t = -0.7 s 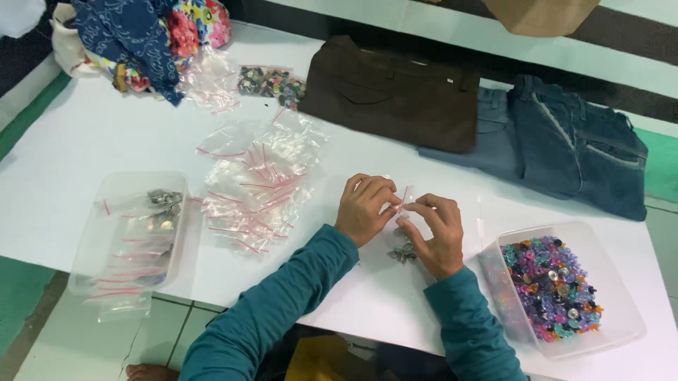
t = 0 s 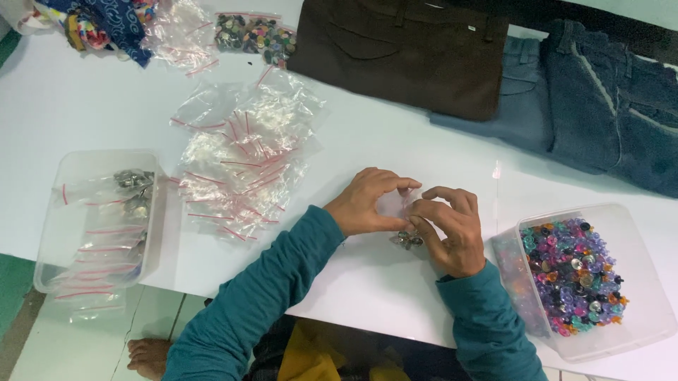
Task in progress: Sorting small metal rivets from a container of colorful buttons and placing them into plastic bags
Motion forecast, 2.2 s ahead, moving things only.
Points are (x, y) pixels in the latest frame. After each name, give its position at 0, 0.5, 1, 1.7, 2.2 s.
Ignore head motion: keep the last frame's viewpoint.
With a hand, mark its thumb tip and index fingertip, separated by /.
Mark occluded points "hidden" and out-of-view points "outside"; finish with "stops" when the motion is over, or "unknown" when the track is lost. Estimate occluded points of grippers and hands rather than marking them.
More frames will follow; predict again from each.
small metal rivet: hidden (415, 210) (420, 196) hidden hidden
right hand: (413, 214)/(410, 217) (416, 202)/(419, 190) (424, 197)/(422, 190) (422, 207)/(424, 197) (418, 205)/(418, 202)

